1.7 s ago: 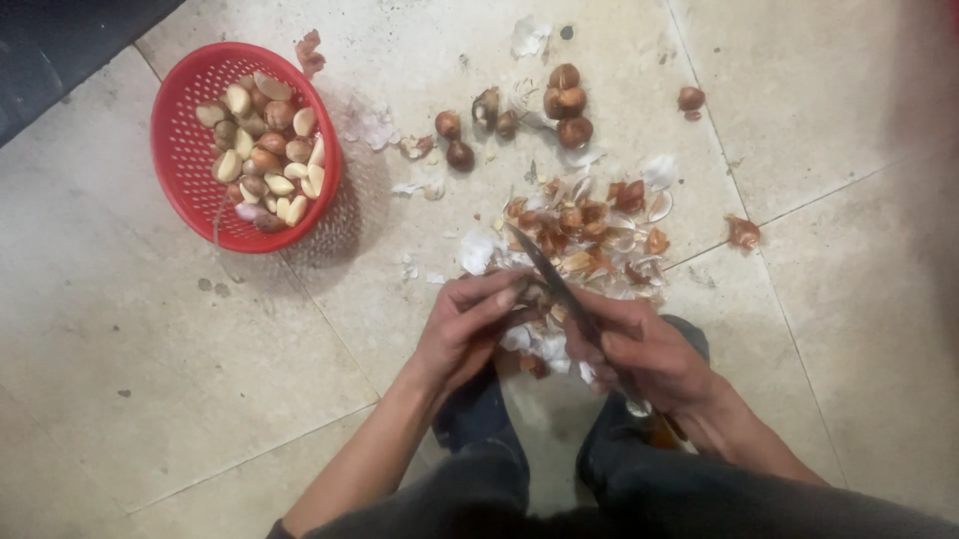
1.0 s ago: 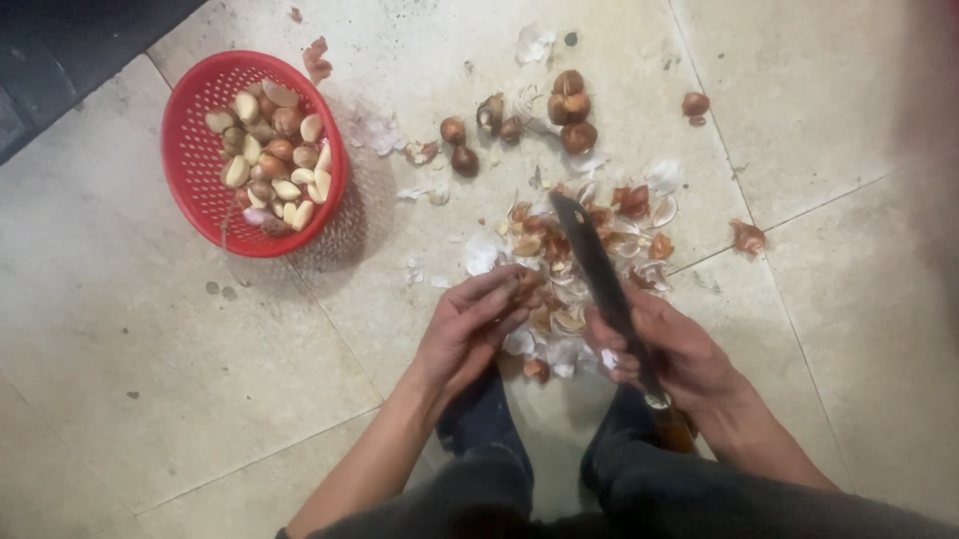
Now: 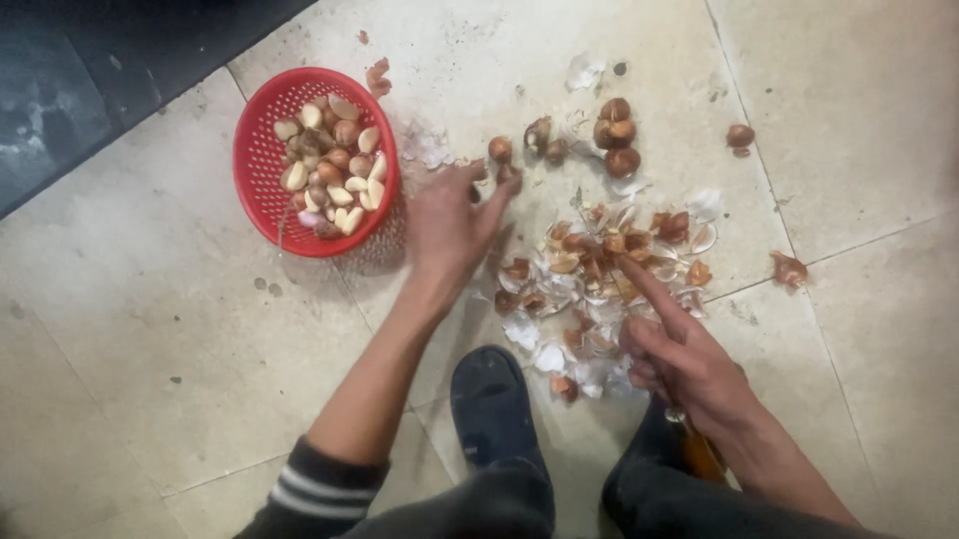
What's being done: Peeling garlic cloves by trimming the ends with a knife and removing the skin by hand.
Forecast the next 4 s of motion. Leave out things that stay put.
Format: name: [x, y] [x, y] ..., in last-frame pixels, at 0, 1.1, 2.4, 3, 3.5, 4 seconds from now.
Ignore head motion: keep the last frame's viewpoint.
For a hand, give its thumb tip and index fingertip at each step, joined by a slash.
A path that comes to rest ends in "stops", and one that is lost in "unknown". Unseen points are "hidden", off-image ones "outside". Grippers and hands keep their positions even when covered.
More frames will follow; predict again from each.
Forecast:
kitchen knife with wooden handle: [647, 347] [609, 336] [655, 324] [615, 351] [628, 345] [630, 345]
dark brown shallot: [506, 175] [554, 312] [559, 292] [564, 309] [575, 318] [567, 318]
left hand: [523, 192]/[493, 186] [574, 305]/[572, 278] [539, 299]/[556, 271] [551, 301]/[562, 295] [562, 316]/[572, 300] [581, 334]/[569, 303]
right hand: [634, 323]/[627, 263] [605, 367]/[603, 278] [667, 327]/[624, 284] [630, 365]/[579, 288] [651, 346]/[593, 334] [647, 354]/[592, 327]

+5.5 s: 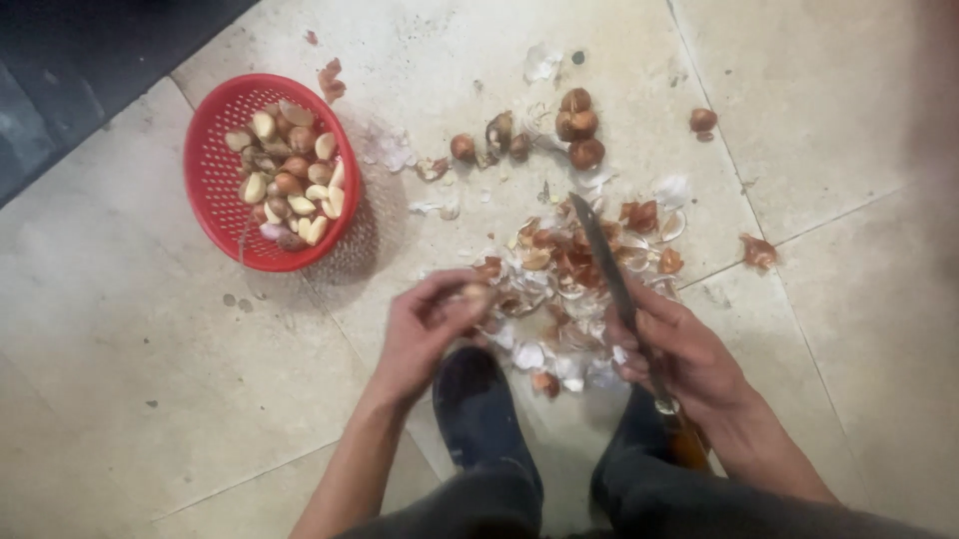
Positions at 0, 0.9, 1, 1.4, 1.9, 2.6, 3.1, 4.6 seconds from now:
kitchen knife with wooden handle: [626, 311] [584, 326] [572, 328] [571, 330] [570, 334] [601, 335] [590, 340] [577, 355]
dark brown shallot: [477, 293] [301, 217] stops
round reddish-brown shallot: [462, 147] [505, 263] [511, 292] [509, 308] [511, 313] [547, 300] [528, 295] [525, 303]
left hand: [485, 309]/[481, 275] [510, 266]/[509, 230] [523, 293]/[524, 261] [531, 303]/[533, 283] [536, 307]/[534, 285] [533, 298]/[545, 276] [520, 308]/[527, 279] [516, 297]/[524, 279]
right hand: [637, 315]/[602, 273] [572, 347]/[572, 252] [560, 354]/[559, 257] [557, 360]/[558, 267] [564, 371]/[563, 289] [611, 336]/[561, 302] [590, 350]/[574, 275] [588, 366]/[551, 293]

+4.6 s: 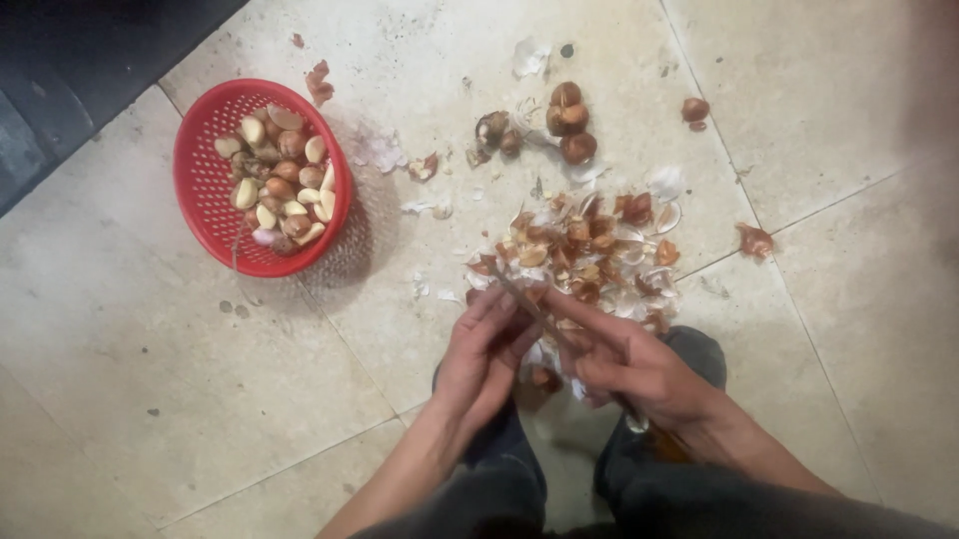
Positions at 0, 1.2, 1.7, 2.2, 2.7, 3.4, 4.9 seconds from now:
kitchen knife with wooden handle: [577, 355] [630, 304] [623, 335] [575, 328] [580, 329] [585, 344] [609, 330]
round reddish-brown shallot: [523, 304] [287, 161] hidden hidden hidden hidden hidden
dark-skinned garlic clove: [491, 129] [491, 129] [487, 196] [522, 303] [523, 308] [532, 316] [528, 301]
left hand: [514, 298]/[522, 279] [339, 166]/[319, 141] [496, 197]/[480, 192] [535, 291]/[540, 282] [535, 300]/[535, 278] [539, 314]/[542, 299] [539, 313]/[534, 280]
right hand: [588, 366]/[549, 293] [631, 300]/[611, 247] [603, 328]/[592, 244] [563, 360]/[561, 259] [566, 368]/[565, 273] [582, 381]/[562, 295] [623, 333]/[577, 267]

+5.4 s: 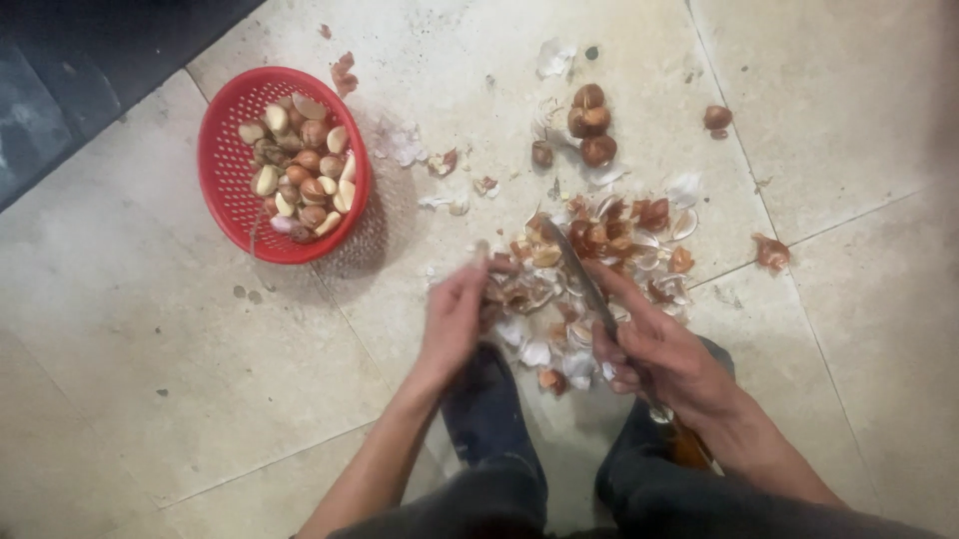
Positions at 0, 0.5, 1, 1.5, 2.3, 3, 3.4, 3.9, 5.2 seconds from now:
kitchen knife with wooden handle: [613, 329] [651, 351] [594, 323] [588, 328] [596, 335] [595, 337] [613, 343] [592, 338] [619, 335]
small dark shallot: [542, 154] [535, 154] [532, 285] [534, 304] [544, 306] [540, 311] [556, 305] [534, 310] [562, 293]
left hand: [479, 257]/[513, 266] [543, 174]/[526, 148] [547, 266]/[553, 262] [548, 285]/[549, 275] [554, 302]/[555, 296] [552, 297]/[557, 287] [550, 286]/[561, 281] [546, 291]/[546, 267] [566, 308]/[551, 273]
right hand: [622, 328]/[591, 269] [632, 304]/[628, 247] [573, 343]/[572, 242] [569, 361]/[573, 257] [596, 367]/[582, 277] [590, 380]/[580, 286] [635, 364]/[566, 304] [588, 374]/[571, 268] [631, 339]/[576, 291]

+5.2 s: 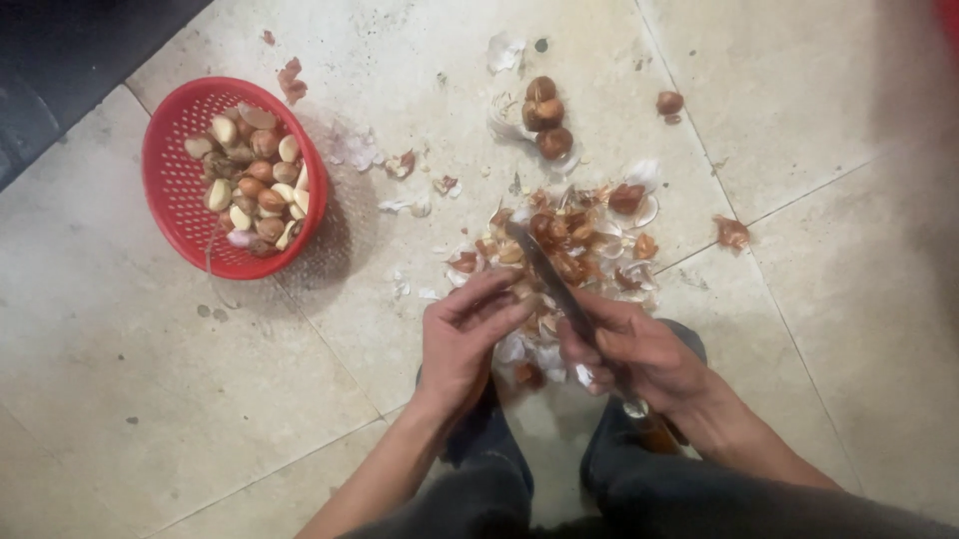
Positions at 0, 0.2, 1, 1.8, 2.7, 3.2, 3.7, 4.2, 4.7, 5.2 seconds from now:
kitchen knife with wooden handle: [586, 329] [582, 329] [563, 336] [564, 351] [580, 346] [581, 350] [588, 341] [609, 309] [619, 306] [620, 301]
small dark shallot: [524, 292] [513, 295] [516, 307] [510, 309] [514, 317] [516, 321] [514, 314] [332, 229] hidden hidden
large reddish-brown shallot: [554, 142] [554, 142] [554, 142] [554, 142] [554, 142] [554, 142] [554, 142] [554, 142] [561, 145] [503, 208]
left hand: [531, 307]/[515, 272] [500, 293]/[508, 279] [513, 311]/[508, 283] [501, 300]/[504, 291] [527, 332]/[508, 305] [518, 336]/[505, 302] [512, 324]/[515, 279] [330, 237]/[322, 212] [582, 163]/[576, 154] [531, 225]/[517, 186]
right hand: [596, 333]/[542, 287] [592, 331]/[542, 284] [570, 355]/[528, 288] [584, 367]/[516, 291] [607, 364]/[516, 312] [603, 363]/[519, 319] [612, 345]/[545, 329] [623, 298]/[586, 300] [622, 294]/[601, 243] [621, 292]/[602, 237]

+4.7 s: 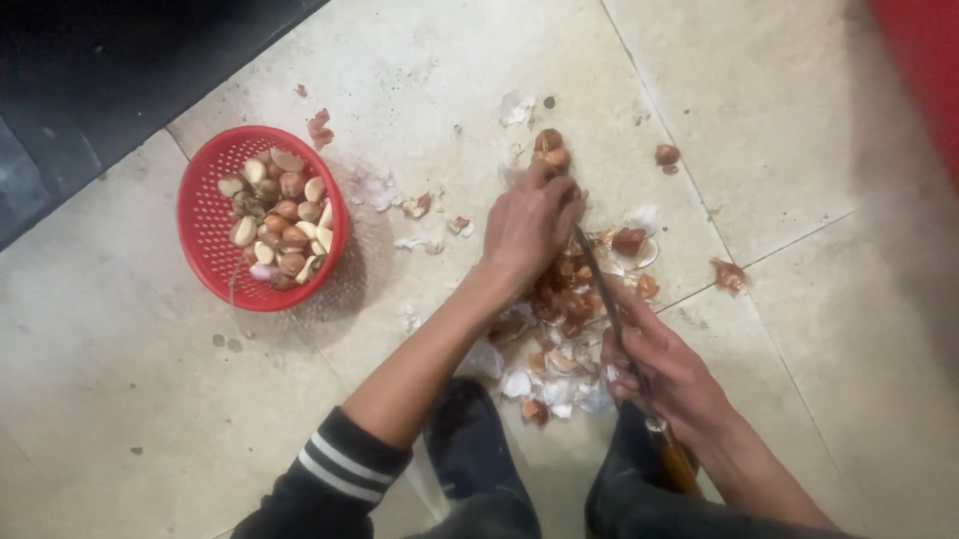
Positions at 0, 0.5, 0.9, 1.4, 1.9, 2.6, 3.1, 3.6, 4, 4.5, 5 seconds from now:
kitchen knife with wooden handle: [622, 341] [623, 336] [574, 359] [566, 365] [566, 372] [613, 363] [593, 372] [620, 350] [594, 370] [577, 371] [571, 372]
large reddish-brown shallot: [565, 192] [511, 248] [512, 323] [507, 343] [509, 354] [541, 342] [542, 348] [517, 344] [513, 338] [513, 330] [518, 329]
left hand: [585, 208]/[579, 200] [538, 264]/[525, 228] [522, 318]/[516, 292] [526, 333]/[522, 306] [523, 343]/[521, 318] [536, 344]/[541, 313] [567, 368]/[540, 314] [522, 356]/[522, 317] [518, 350]/[509, 313] [523, 336]/[513, 303] [516, 341]/[508, 306]
right hand: [625, 330]/[604, 282] [624, 328]/[604, 276] [566, 370]/[561, 279] [555, 398]/[548, 303] [560, 403]/[548, 312] [639, 376]/[579, 372] [606, 382]/[557, 329] [632, 349]/[577, 320] [591, 370]/[562, 319] [585, 375]/[544, 314] [580, 380]/[539, 311]

